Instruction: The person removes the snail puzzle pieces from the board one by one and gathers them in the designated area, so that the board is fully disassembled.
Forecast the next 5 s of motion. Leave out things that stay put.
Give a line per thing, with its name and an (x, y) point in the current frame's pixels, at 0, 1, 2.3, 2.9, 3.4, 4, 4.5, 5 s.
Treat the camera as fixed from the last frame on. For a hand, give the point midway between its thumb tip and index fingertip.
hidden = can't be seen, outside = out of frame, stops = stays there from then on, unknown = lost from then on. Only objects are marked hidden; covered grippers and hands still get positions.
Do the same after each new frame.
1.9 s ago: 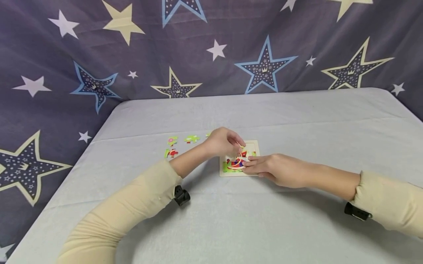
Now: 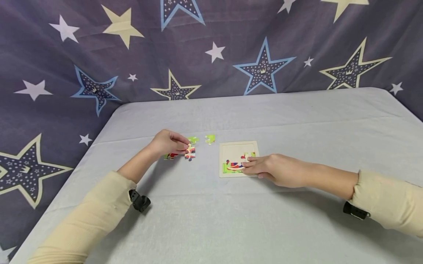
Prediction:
white and green edge puzzle piece with red tab: (250, 155) (250, 155) (250, 155) (250, 155) (251, 155) (238, 143) (215, 151) (210, 153)
left hand: (185, 146) (187, 142) (242, 153) (244, 153) (243, 152) (231, 139) (209, 147) (204, 149)

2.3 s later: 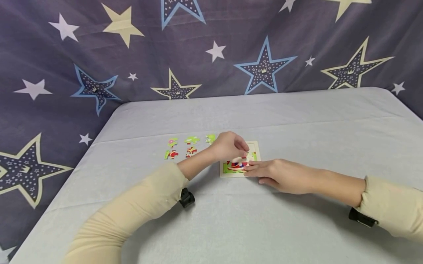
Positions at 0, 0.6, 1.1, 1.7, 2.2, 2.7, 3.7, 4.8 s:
white and green edge puzzle piece with red tab: (251, 155) (251, 155) (251, 155) (239, 143) (216, 151) (211, 153) hidden hidden
left hand: (243, 153) (245, 153) (244, 152) (232, 139) (210, 147) (205, 149) (223, 160) (225, 165)

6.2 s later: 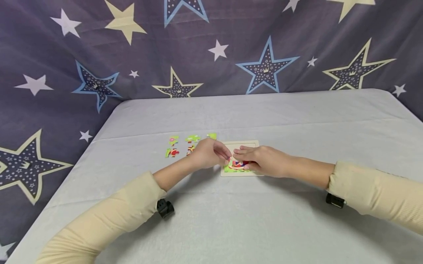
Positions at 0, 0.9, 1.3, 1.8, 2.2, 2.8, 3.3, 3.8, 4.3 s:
green corner puzzle piece with snail face: (229, 165) (229, 165) (217, 161) (191, 160) (168, 167) stops
left hand: (225, 161) (224, 160) (211, 156) (185, 156) (164, 163) (164, 163) (164, 158) (194, 155) (231, 165)

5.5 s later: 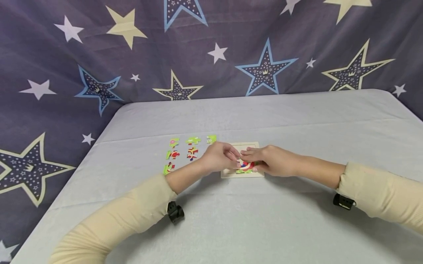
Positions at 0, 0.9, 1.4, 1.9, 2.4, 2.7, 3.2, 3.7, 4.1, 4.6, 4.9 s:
red and blue striped edge puzzle piece: (243, 166) (239, 166) (223, 169) (201, 167) (189, 169) stops
left hand: (235, 162) (232, 163) (217, 166) (195, 164) (184, 166) (185, 165) (186, 166) (183, 160) (196, 157) (222, 160) (239, 164)

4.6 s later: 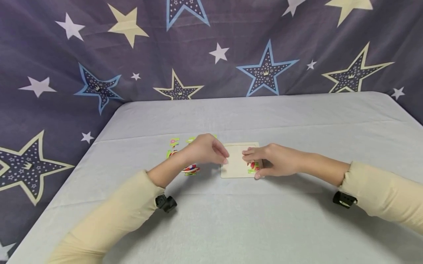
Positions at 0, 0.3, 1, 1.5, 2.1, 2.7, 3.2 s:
green corner puzzle piece with pink flower: (253, 167) (253, 167) (255, 166) (256, 167) (237, 156) (213, 165) (213, 168)
left hand: (223, 160) (240, 164) (244, 163) (248, 164) (232, 153) (209, 162) (208, 166)

